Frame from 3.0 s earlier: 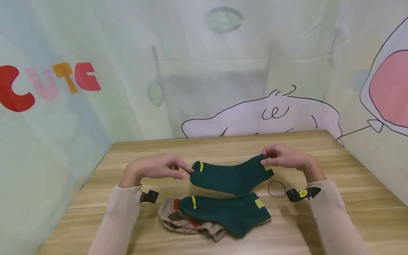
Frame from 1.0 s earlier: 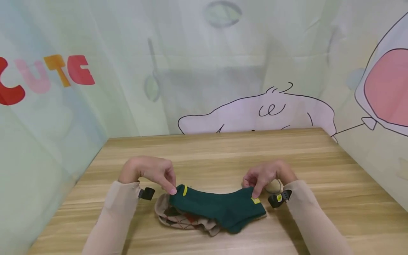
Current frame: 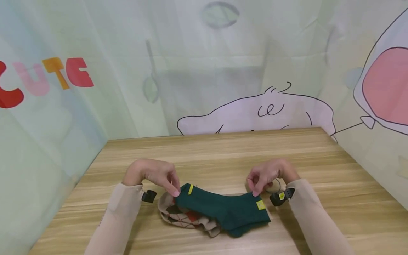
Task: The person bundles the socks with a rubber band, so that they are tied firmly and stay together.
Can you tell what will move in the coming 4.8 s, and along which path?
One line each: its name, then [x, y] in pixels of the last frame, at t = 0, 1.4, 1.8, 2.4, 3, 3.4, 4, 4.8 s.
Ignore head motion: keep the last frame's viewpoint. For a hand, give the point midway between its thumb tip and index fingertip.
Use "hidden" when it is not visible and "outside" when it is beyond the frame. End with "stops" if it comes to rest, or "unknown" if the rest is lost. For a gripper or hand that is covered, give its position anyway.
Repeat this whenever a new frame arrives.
left hand: [172, 194] [184, 201] [196, 199] [219, 194] [232, 196] [235, 197] [233, 202] [230, 203]
right hand: [246, 192] [245, 193] [248, 186] [255, 177] [255, 173] [261, 177] stops

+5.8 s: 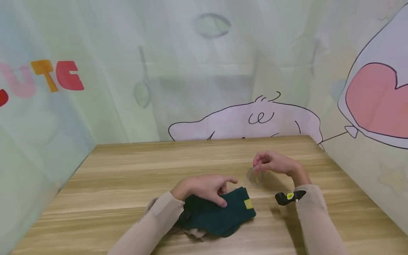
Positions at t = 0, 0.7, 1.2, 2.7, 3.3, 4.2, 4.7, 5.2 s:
dark green sock with yellow marks: [212, 213] [213, 212] [213, 210] [202, 186] [201, 184] [200, 182] stops
stack of green and argyle socks: [208, 216] [209, 215] [210, 213] [200, 190] [199, 187] [198, 185] [197, 183] [197, 182]
blue rubber band: [254, 175] [253, 171] [254, 167] [242, 155] [243, 151] [245, 143] [246, 140] [241, 142]
left hand: [225, 192] [225, 195] [231, 183] [213, 160] [210, 156] [208, 153] [206, 150] [205, 149]
right hand: [246, 167] [245, 163] [244, 163] [238, 150] [236, 146] [233, 140] [235, 136] [228, 140]

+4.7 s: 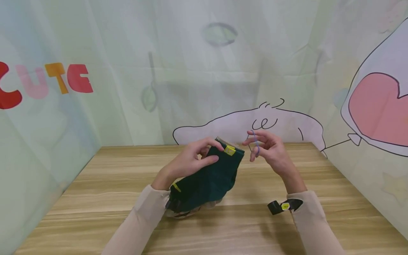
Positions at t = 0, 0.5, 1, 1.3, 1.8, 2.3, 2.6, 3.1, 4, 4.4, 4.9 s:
blue rubber band: [252, 145] [247, 146] [242, 148] [239, 151] [233, 154] [228, 160] [225, 164] [221, 165] [224, 162] [225, 165] [223, 166]
right hand: [241, 141] [234, 143] [229, 145] [225, 148] [221, 151] [215, 159] [211, 163] [210, 162] [214, 160] [214, 164] [213, 166]

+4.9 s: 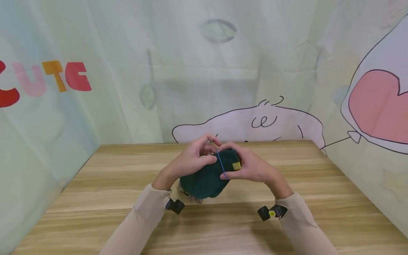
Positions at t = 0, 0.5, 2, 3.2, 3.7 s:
dark green sock with yellow marks: [207, 178] [208, 181] [203, 158] [203, 156] [203, 154]
stack of green and argyle socks: [206, 180] [207, 182] [202, 161] [202, 159] [203, 157]
blue rubber band: [221, 164] hidden [221, 142] [220, 141] [223, 130]
left hand: [211, 151] [215, 160] [196, 131] [187, 123] [185, 124]
right hand: [212, 164] [212, 158] [228, 139] [239, 139] [252, 125]

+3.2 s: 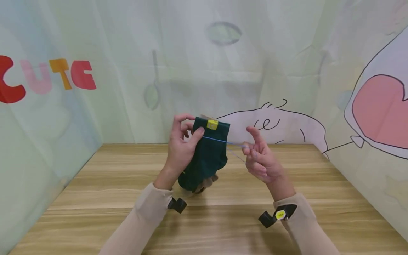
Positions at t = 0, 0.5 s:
blue rubber band: [224, 142] [227, 131]
right hand: [244, 140] [256, 126]

